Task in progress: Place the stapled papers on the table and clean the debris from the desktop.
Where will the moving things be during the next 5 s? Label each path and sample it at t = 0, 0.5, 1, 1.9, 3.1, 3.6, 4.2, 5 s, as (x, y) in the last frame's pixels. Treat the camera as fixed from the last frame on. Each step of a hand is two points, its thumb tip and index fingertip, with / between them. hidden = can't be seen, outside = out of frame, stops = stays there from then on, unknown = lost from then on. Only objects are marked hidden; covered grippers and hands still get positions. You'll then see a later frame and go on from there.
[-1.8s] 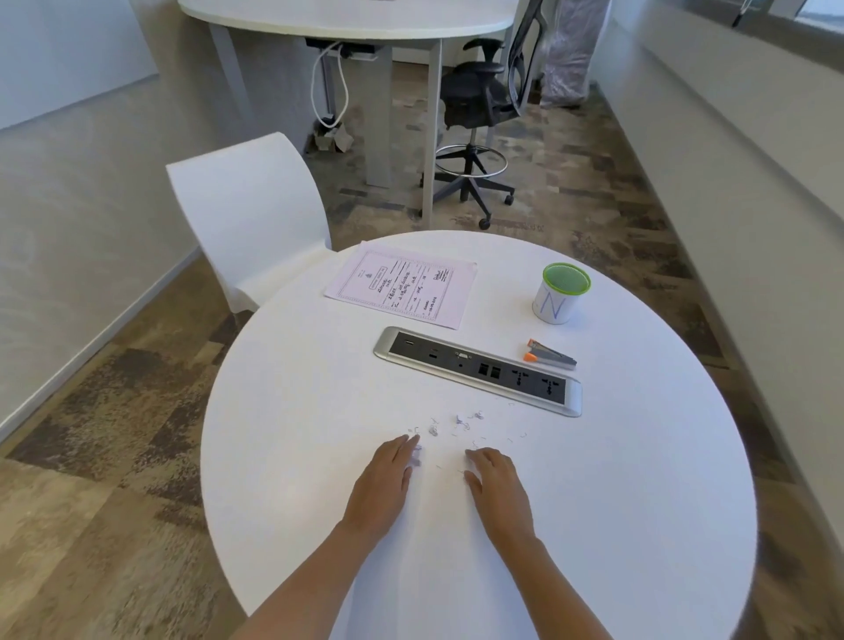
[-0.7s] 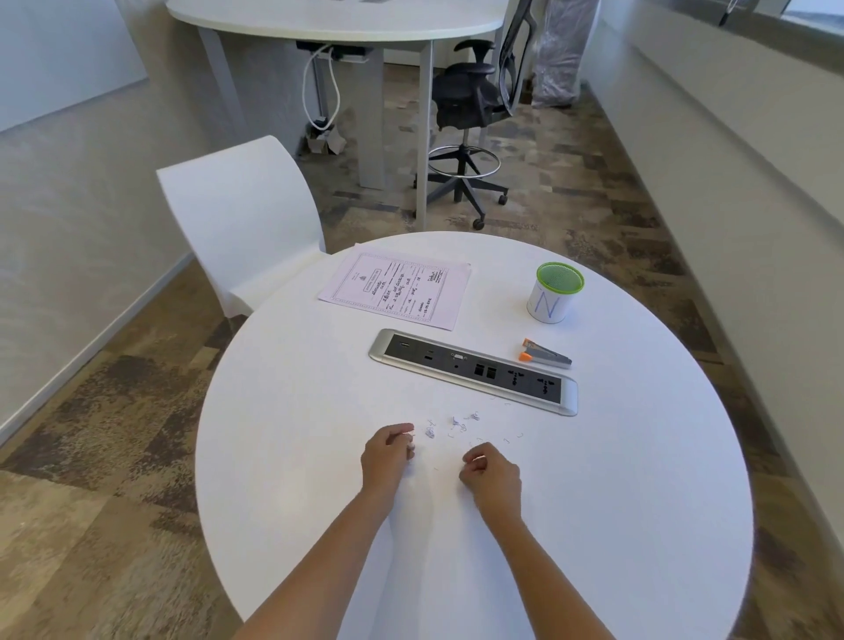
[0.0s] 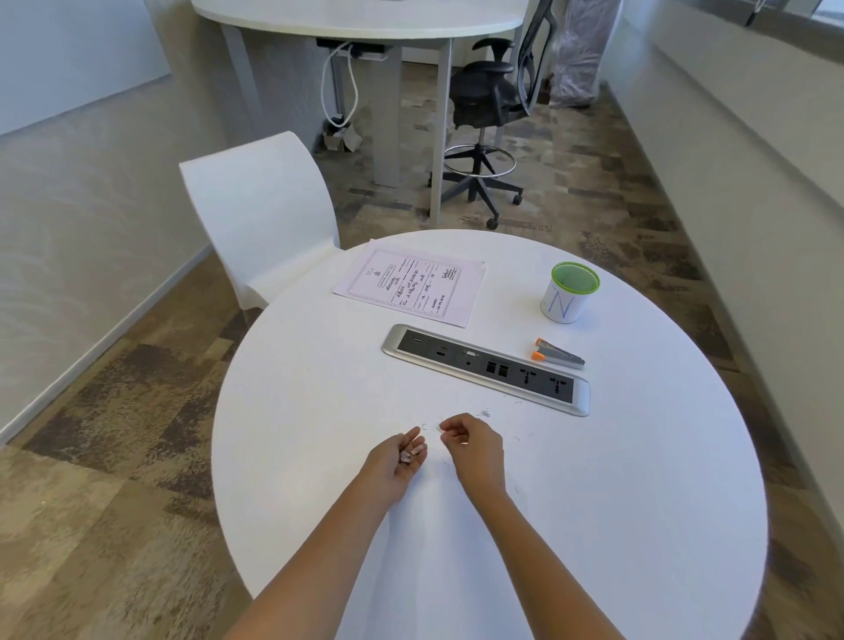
small white paper scraps: (407, 455) (381, 460) (387, 466) (406, 475) (407, 454) (412, 464) (416, 474) (430, 483)
left hand: (406, 439)/(424, 436) (375, 446)/(391, 439) (383, 454)/(399, 446) (402, 456)/(423, 454) (403, 436)/(422, 434) (408, 444)/(427, 443) (412, 453)/(432, 453) (436, 471)/(446, 466)
right hand: (451, 437)/(441, 428) (416, 508)/(405, 471) (437, 483)/(423, 478) (513, 439)/(512, 424) (492, 410)/(494, 392) (474, 436)/(486, 401) (475, 484)/(464, 475) (445, 470)/(430, 467)

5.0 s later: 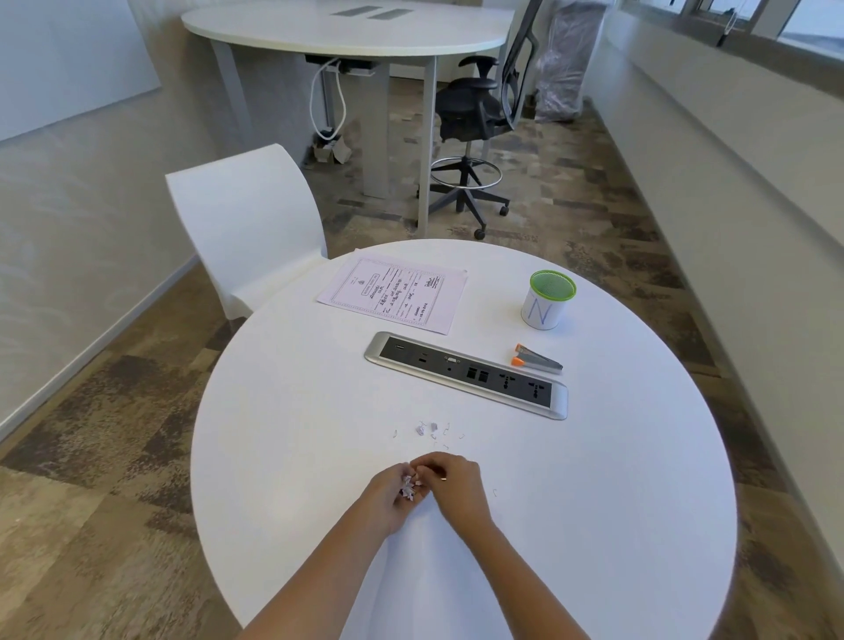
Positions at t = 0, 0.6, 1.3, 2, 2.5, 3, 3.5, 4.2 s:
small white paper scraps: (409, 487) (399, 476) (385, 461) (375, 461) (384, 473) (398, 476) (402, 468) (395, 470)
left hand: (415, 475)/(425, 469) (397, 465)/(415, 460) (383, 446)/(401, 440) (372, 447)/(390, 440) (383, 458)/(399, 452) (401, 463)/(412, 461) (408, 464)/(414, 454) (396, 462)/(412, 451)
right hand: (424, 473)/(409, 470) (458, 506)/(497, 488) (428, 442)/(461, 413) (421, 516)/(395, 477) (433, 509)/(423, 495) (409, 459)/(404, 450) (417, 456)/(402, 454) (445, 488)/(434, 484)

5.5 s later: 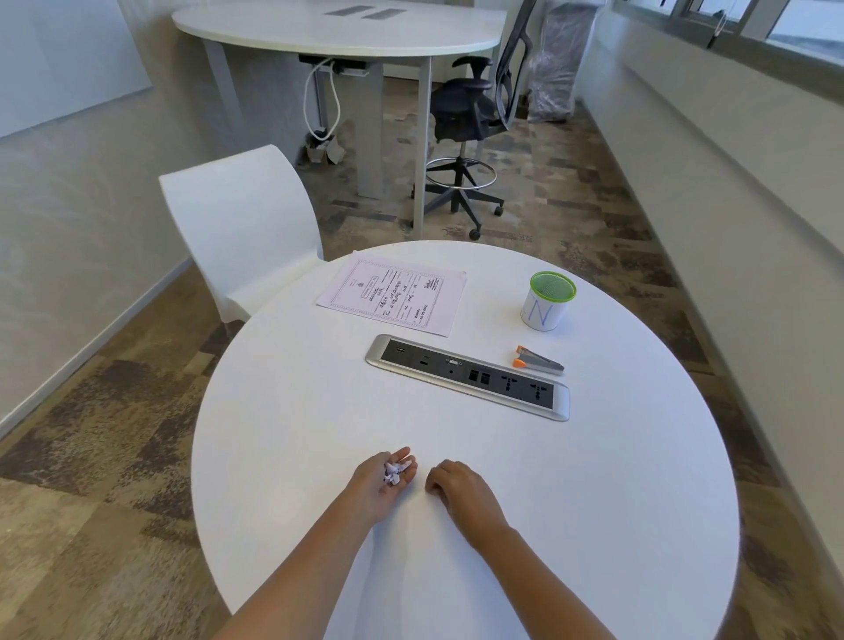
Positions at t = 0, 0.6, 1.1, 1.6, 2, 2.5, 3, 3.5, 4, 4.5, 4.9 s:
small white paper scraps: (393, 472) (403, 478) (405, 478) (395, 475) (394, 476) (400, 478) (402, 488) (413, 484) (403, 483) (406, 488) (418, 497)
left hand: (393, 466)/(411, 454) (403, 466)/(419, 464) (412, 469)/(421, 466) (397, 463)/(412, 460) (395, 463)/(412, 457) (401, 464)/(420, 460) (403, 475)/(419, 472) (417, 473)/(431, 471) (403, 469)/(419, 467) (406, 475)/(423, 473) (427, 488)/(438, 489)
right hand: (443, 491)/(434, 493) (427, 464)/(426, 454) (419, 470)/(413, 463) (436, 489)/(424, 471) (452, 525)/(445, 523) (461, 546)/(451, 527) (460, 489)/(451, 475) (441, 468)/(430, 460) (456, 525)/(450, 527) (463, 510)/(448, 499) (434, 494)/(429, 480)

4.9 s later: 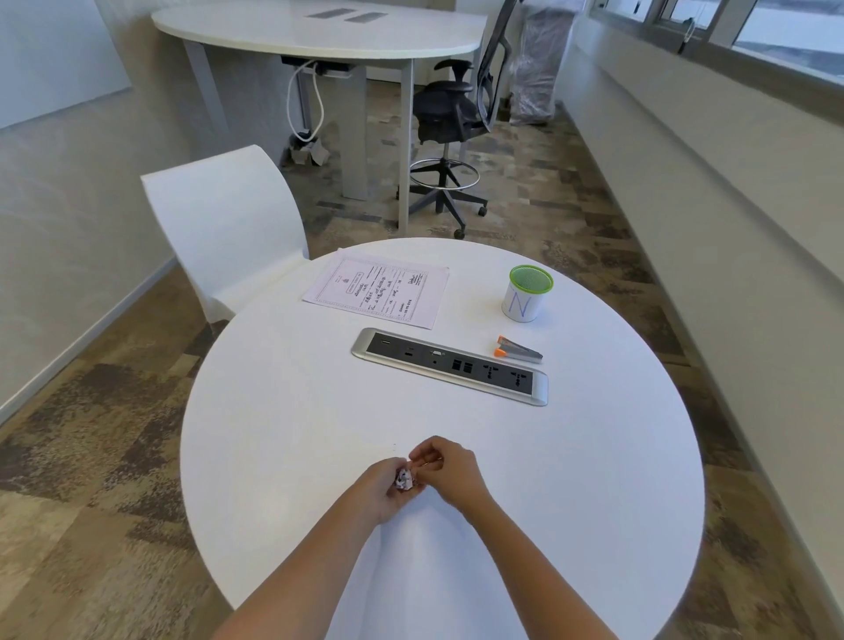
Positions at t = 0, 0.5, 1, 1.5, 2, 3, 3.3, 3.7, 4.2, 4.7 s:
left hand: (412, 470)/(422, 470) (393, 461)/(409, 460) (391, 463)/(409, 459) (393, 463)/(411, 462) (396, 464)/(412, 463) (403, 471)/(417, 467) (402, 473)/(417, 467) (399, 467)/(414, 468) (400, 462)/(416, 464) (403, 461)/(418, 464)
right hand: (418, 475)/(413, 462) (442, 501)/(437, 486) (448, 491)/(434, 480) (464, 480)/(451, 473) (443, 489)/(443, 492) (448, 490)/(449, 491) (446, 500)/(450, 507) (471, 461)/(468, 468) (458, 465)/(455, 468) (437, 451)/(431, 459)

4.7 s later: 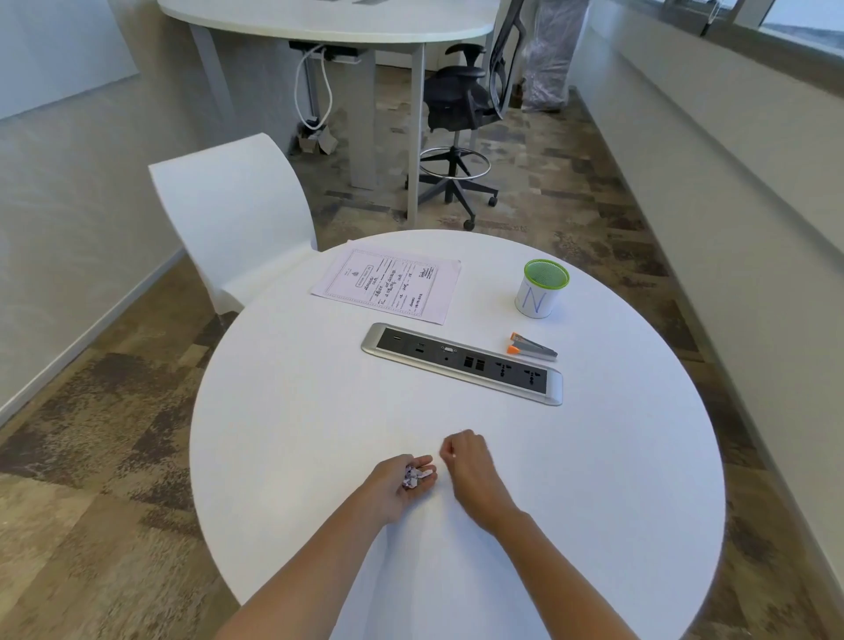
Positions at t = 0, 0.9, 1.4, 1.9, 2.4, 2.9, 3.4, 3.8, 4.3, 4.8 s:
small white paper scraps: (411, 478) (372, 447) (370, 451) (373, 458) (372, 462) (365, 466) (375, 464) (363, 461) stops
left hand: (415, 461)/(430, 465) (367, 434)/(384, 427) (367, 439)/(384, 431) (371, 447)/(389, 442) (368, 449)/(387, 444) (363, 453)/(380, 447) (376, 450)/(388, 450) (362, 450)/(379, 443) (360, 451)/(380, 446) (360, 457)/(377, 450)
right hand: (450, 452)/(444, 460) (412, 463)/(411, 454) (419, 450)/(409, 451) (420, 449)/(408, 443) (438, 448)/(432, 441) (408, 454)/(408, 453) (386, 442)/(385, 448) (425, 459)/(415, 463) (415, 455)/(414, 460) (405, 448)/(412, 446)

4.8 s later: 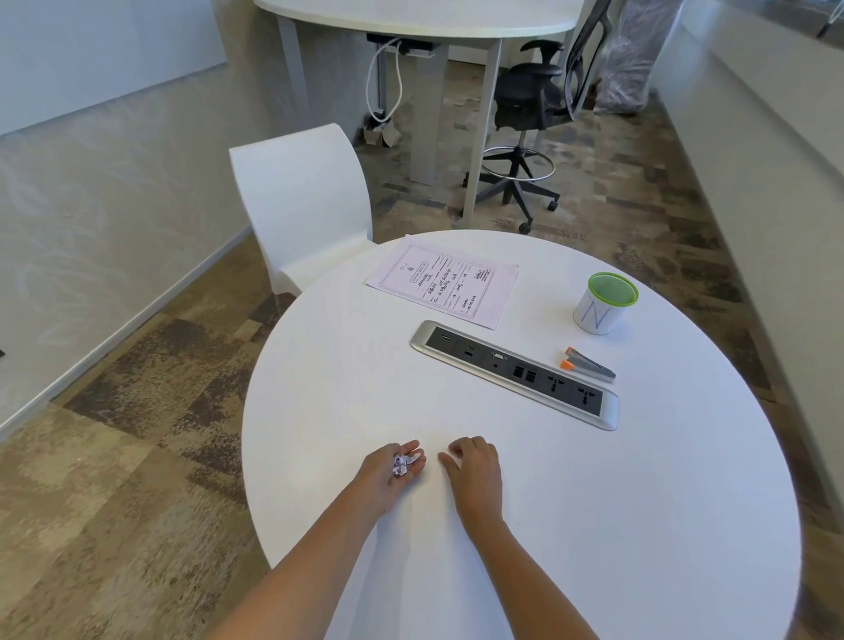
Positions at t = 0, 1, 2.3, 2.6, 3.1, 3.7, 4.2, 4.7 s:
right hand: (446, 451)/(452, 450) (461, 456)/(452, 459) (453, 447)/(451, 450) (454, 458)/(457, 471) (459, 453)/(458, 455) (453, 474)/(459, 469) (466, 456)/(457, 452) (456, 454)/(456, 457)

